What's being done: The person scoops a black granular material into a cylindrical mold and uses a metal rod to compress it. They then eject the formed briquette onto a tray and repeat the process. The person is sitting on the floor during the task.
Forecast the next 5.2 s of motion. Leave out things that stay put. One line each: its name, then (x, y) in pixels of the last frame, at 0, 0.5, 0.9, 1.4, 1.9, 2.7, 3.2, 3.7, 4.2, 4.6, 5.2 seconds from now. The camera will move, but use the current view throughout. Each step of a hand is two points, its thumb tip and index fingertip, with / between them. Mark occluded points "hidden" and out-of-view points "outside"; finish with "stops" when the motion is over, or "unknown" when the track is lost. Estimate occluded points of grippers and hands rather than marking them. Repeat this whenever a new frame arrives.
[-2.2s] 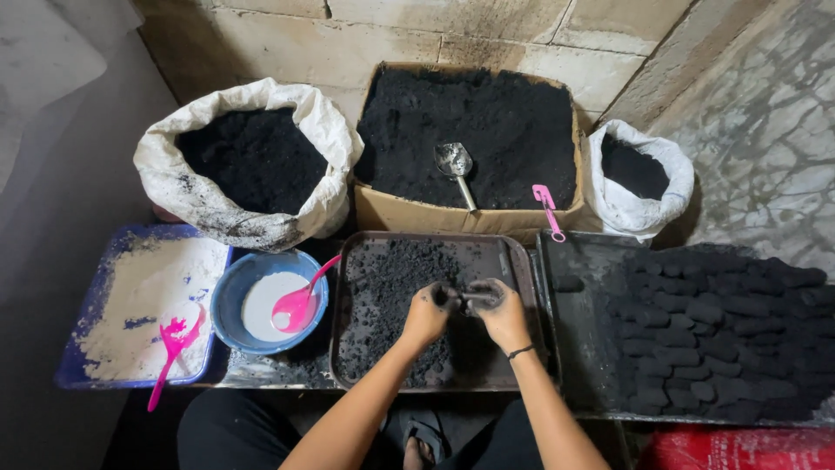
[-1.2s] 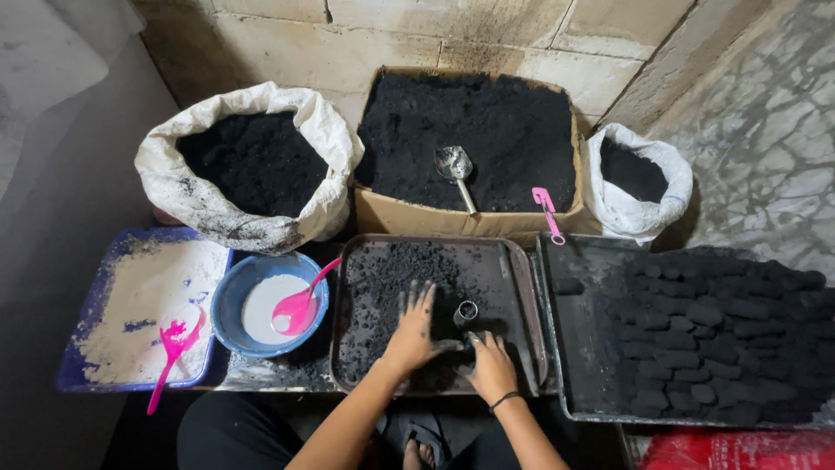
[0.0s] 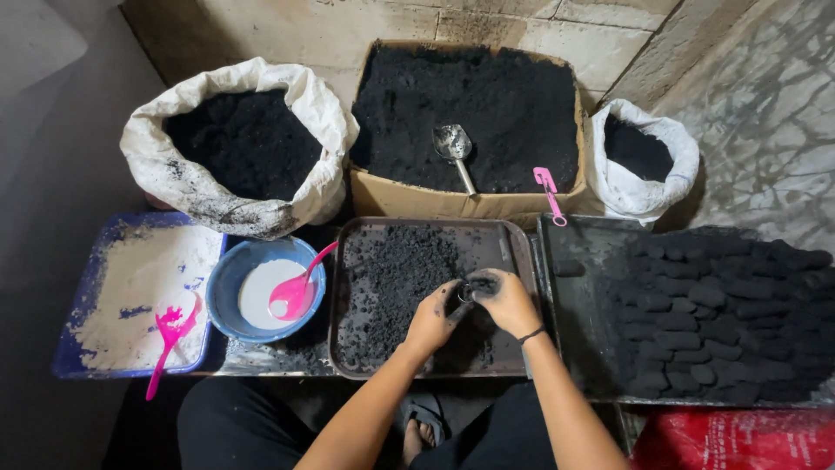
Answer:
right hand: (470, 293)/(470, 278) (473, 294)/(464, 272) (465, 300)/(468, 282) (457, 303)/(462, 281) (509, 294)/(518, 290) (487, 364)/(479, 328) (482, 337)/(486, 324) (469, 299)/(468, 286) (468, 298)/(462, 278) (466, 293)/(471, 282) (468, 296)/(469, 285)

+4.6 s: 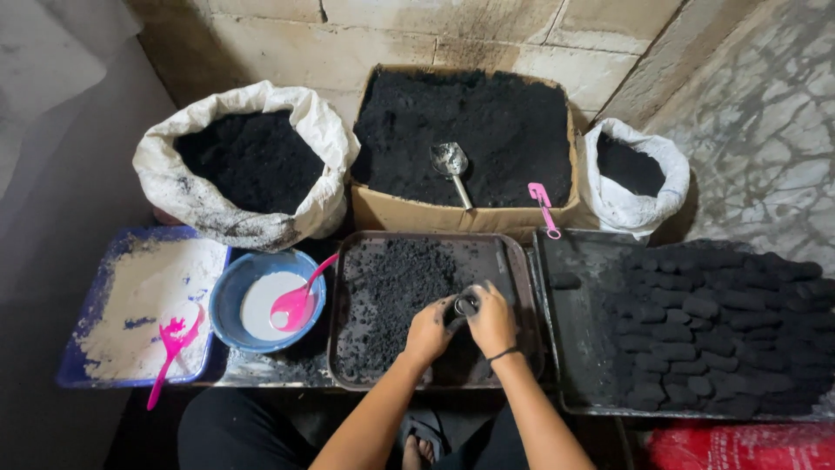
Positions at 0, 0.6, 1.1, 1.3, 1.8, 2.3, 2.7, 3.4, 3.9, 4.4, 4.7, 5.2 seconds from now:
metal tamping rod: (515, 307) (515, 307) (509, 304) (510, 306) (510, 299) (529, 278) (503, 284) (401, 238) hidden (371, 30) (407, 71) (452, 194)
left hand: (462, 318)/(458, 297) (462, 317)/(458, 299) (462, 318)/(457, 299) (461, 320)/(456, 300) (459, 321)/(455, 299) (459, 320)/(456, 299) (460, 320)/(457, 299) (475, 316)/(469, 297) (474, 313)/(470, 300) stops
right hand: (462, 302)/(467, 292) (465, 306)/(465, 295) (508, 332)/(523, 305) (513, 337)/(519, 307) (512, 290)/(511, 286) (554, 250)/(541, 242) (502, 251)/(516, 250) (471, 253)/(474, 275) (471, 261)/(472, 283) (464, 263)/(467, 284) (467, 265)/(471, 283) (472, 260)/(476, 272)

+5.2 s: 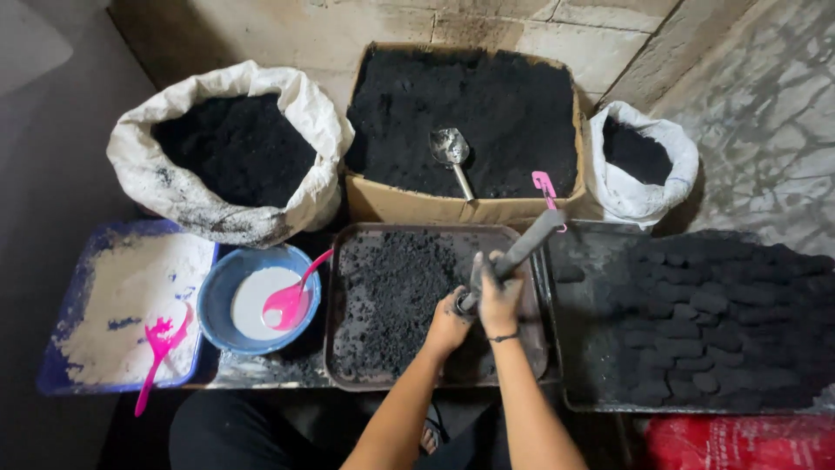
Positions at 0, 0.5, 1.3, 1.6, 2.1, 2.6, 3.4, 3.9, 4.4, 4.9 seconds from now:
metal tamping rod: (509, 261) (538, 281) (494, 294) (486, 289) (496, 275) (561, 300) (528, 295) (518, 298) (515, 296) (534, 286)
left hand: (482, 307)/(475, 296) (479, 308)/(474, 298) (477, 305)/(473, 298) (474, 288)/(471, 283) (480, 308)/(480, 302) (477, 309)/(470, 294) (475, 307)/(472, 300) (484, 307)/(474, 291) (472, 303)/(470, 307) (467, 309)/(471, 285)
right hand: (478, 257)/(481, 270) (494, 264)/(500, 286) (467, 278)/(473, 302) (458, 276)/(464, 300) (470, 270)/(475, 283) (515, 275)/(518, 304) (485, 277)/(489, 293) (486, 277)/(482, 300) (491, 275)/(488, 299) (512, 263)/(521, 268)

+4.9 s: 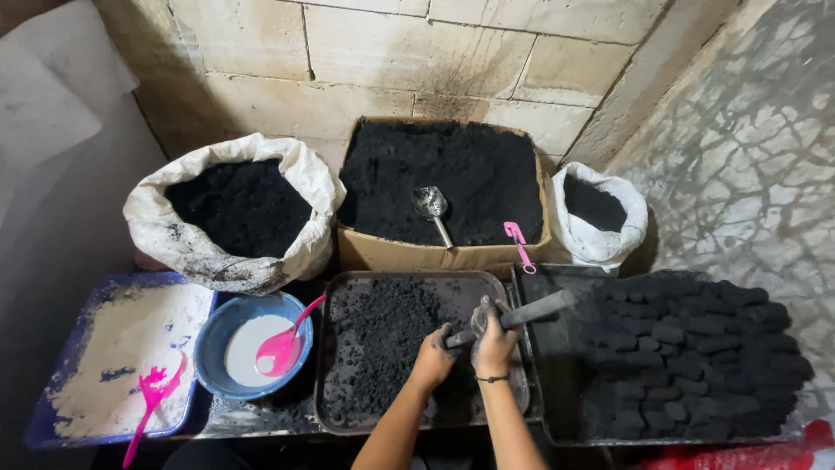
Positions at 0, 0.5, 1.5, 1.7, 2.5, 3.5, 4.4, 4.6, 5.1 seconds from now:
metal tamping rod: (509, 320) (496, 330) (497, 325) (503, 322) (491, 320) (483, 319) (542, 331) (524, 341) (490, 342)
left hand: (451, 346)/(454, 325) (458, 345)/(451, 324) (456, 339)/(454, 344) (458, 342)/(449, 321) (454, 338)/(454, 345) (459, 332)/(453, 343) (462, 343)/(452, 327) stops
right hand: (488, 300)/(497, 304) (475, 319)/(478, 320) (473, 311)/(479, 332) (483, 313)/(489, 307) (469, 315)/(475, 308) (456, 307)/(462, 328) (506, 308)/(513, 324) (496, 319)/(503, 331) (465, 325)/(469, 341)

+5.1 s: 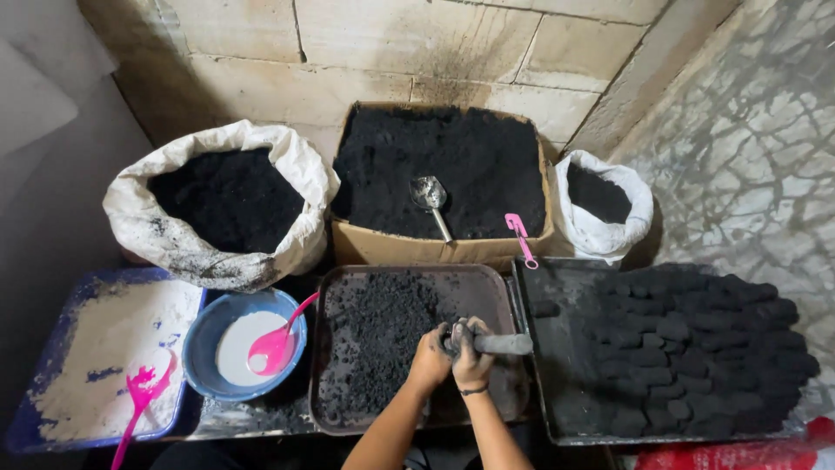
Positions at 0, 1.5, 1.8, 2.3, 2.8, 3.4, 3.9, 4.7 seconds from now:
metal tamping rod: (488, 343) (487, 342) (487, 323) (477, 322) (469, 322) (469, 313) (510, 322) (485, 314)
left hand: (454, 338)/(448, 322) (454, 336)/(458, 341) (450, 342)/(451, 349) (455, 335)/(455, 339) (455, 338)/(452, 334) (460, 343)/(453, 331) (459, 343)/(451, 326) (457, 337)/(452, 342)
right hand: (462, 326)/(466, 342) (461, 319)/(463, 339) (461, 308)/(468, 328) (451, 311)/(454, 330) (443, 309)/(450, 329) (448, 306)/(451, 313) (481, 308)/(486, 317) (457, 306)/(462, 324)

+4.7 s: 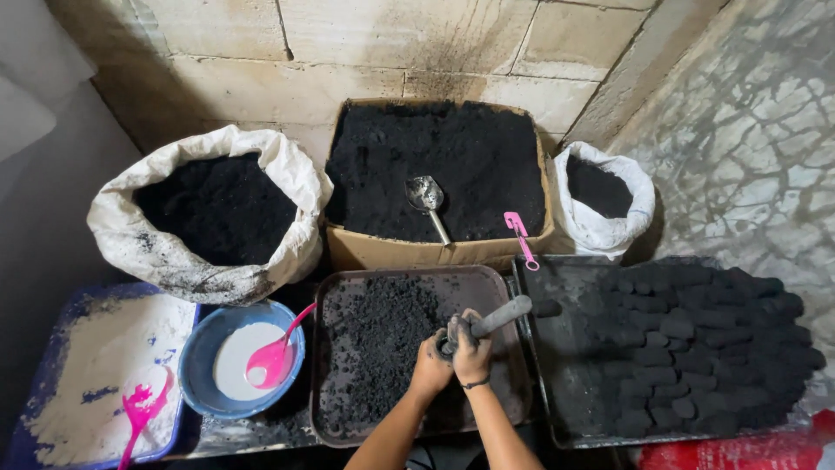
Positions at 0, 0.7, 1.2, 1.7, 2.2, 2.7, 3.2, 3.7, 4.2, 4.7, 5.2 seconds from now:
metal tamping rod: (487, 325) (500, 310) (496, 308) (476, 320) (482, 321) (504, 338) (473, 357) (474, 341) (465, 342) (465, 341) (484, 356)
left hand: (459, 346)/(454, 352) (459, 350)/(459, 342) (462, 351)/(459, 337) (464, 349)/(461, 341) (455, 345)/(455, 344) (452, 352)/(453, 357) (456, 340)/(460, 348) (457, 337)/(454, 349) (452, 333)/(455, 343) (448, 331)/(457, 341) (454, 351)/(462, 348)
right hand: (458, 318)/(463, 336) (469, 306)/(478, 303) (464, 304)/(469, 304) (448, 312)/(454, 322) (452, 317)/(463, 334) (476, 326)/(475, 326) (450, 336)/(454, 359) (454, 321)/(464, 346) (440, 321)/(447, 351) (446, 328)/(456, 351) (456, 336)/(457, 352)

